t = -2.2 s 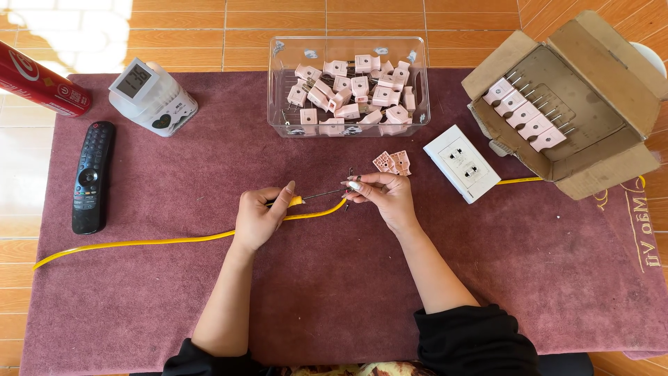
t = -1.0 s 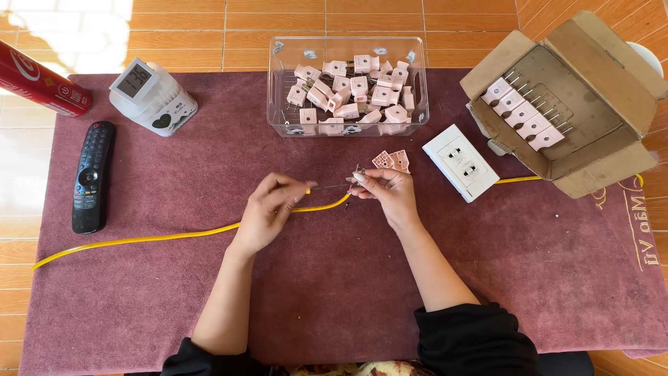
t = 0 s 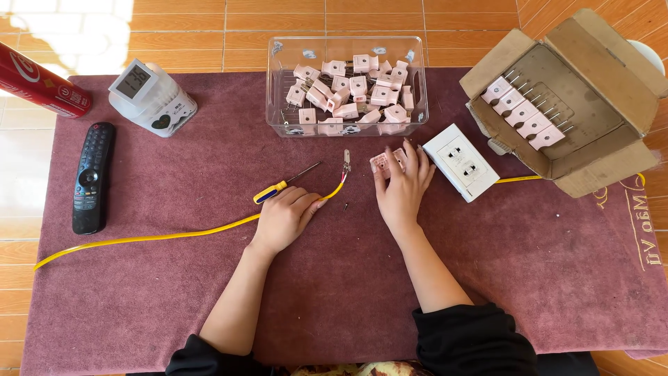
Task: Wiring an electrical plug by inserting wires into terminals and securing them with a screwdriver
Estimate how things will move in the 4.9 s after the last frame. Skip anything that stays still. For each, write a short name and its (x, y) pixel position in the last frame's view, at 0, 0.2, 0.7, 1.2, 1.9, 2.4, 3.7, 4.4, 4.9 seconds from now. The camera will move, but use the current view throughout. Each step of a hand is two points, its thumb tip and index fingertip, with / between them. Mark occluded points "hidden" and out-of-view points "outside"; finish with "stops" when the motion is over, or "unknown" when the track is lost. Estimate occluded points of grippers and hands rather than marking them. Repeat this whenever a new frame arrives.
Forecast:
yellow electrical cable: (198, 233) (198, 234) (210, 247) (209, 254) (209, 254) (206, 250) (209, 235) (204, 239) (204, 243)
pink plug base half: (380, 164) (378, 168) (365, 167) (360, 169) (357, 172) (349, 183) (377, 168) (353, 184) (350, 184)
pink plug cover half: (400, 159) (400, 159) (400, 159) (400, 159) (400, 159) (400, 159) (400, 159) (326, 187) (310, 196)
left hand: (320, 200)/(318, 199) (320, 201)/(318, 200) (340, 213)/(344, 207) (332, 206)/(336, 198) (332, 209)/(335, 201) (333, 205)/(329, 204) (314, 191)/(311, 180) (331, 207)/(326, 184) (312, 201)/(306, 183)
right hand: (375, 166)/(385, 151) (372, 172)/(377, 158) (359, 172)/(368, 155) (355, 179)/(357, 157) (352, 176)/(351, 164) (348, 183)/(343, 174) (372, 165)/(372, 166) (347, 182)/(344, 185) (348, 180)/(342, 181)

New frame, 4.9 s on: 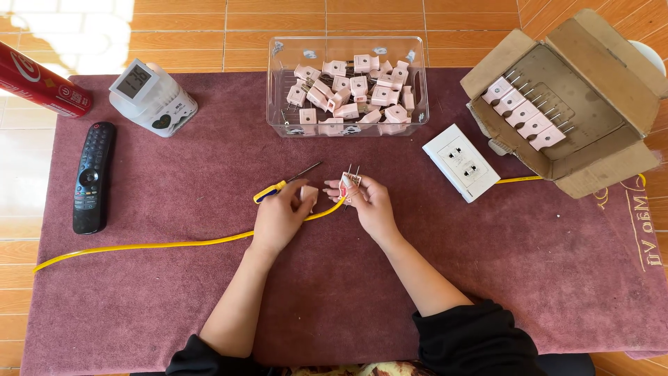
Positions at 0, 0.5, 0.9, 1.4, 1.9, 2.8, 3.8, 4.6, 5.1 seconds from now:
yellow electrical cable: (204, 242) (202, 251) (202, 251) (202, 251) (202, 252) (202, 250) (202, 253) stops
pink plug base half: (350, 184) (344, 189) (342, 189) (341, 191) (340, 191) (340, 191) (340, 191) (340, 191) (336, 200)
pink plug cover half: (309, 195) (306, 197) (313, 197) (310, 195) (319, 159) hidden (319, 195) (309, 192) (331, 199)
left hand: (311, 201)/(306, 183) (315, 215)/(313, 174) (319, 200)/(302, 163) (312, 214)/(312, 178) (304, 201)/(313, 186) (322, 207)/(331, 179) (320, 210)/(322, 175) (315, 209)/(311, 177) (332, 217)/(333, 201)
right hand: (348, 180)/(341, 181) (337, 187)/(331, 181) (337, 185)/(333, 183) (335, 187)/(330, 185) (336, 186)/(331, 187) (336, 190)/(333, 185) (336, 188)/(330, 185) (334, 187)/(329, 184) (330, 199)/(325, 194)

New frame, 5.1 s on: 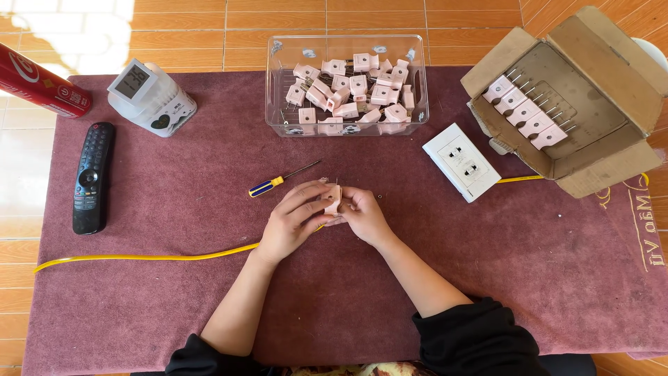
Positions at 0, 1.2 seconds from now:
yellow electrical cable: (202, 257) (202, 233)
pink plug base half: (336, 200) (365, 173)
pink plug cover half: (331, 198) (364, 171)
left hand: (332, 217)/(333, 201) (284, 188)/(288, 166)
right hand: (330, 199)/(326, 194) (359, 170)/(356, 167)

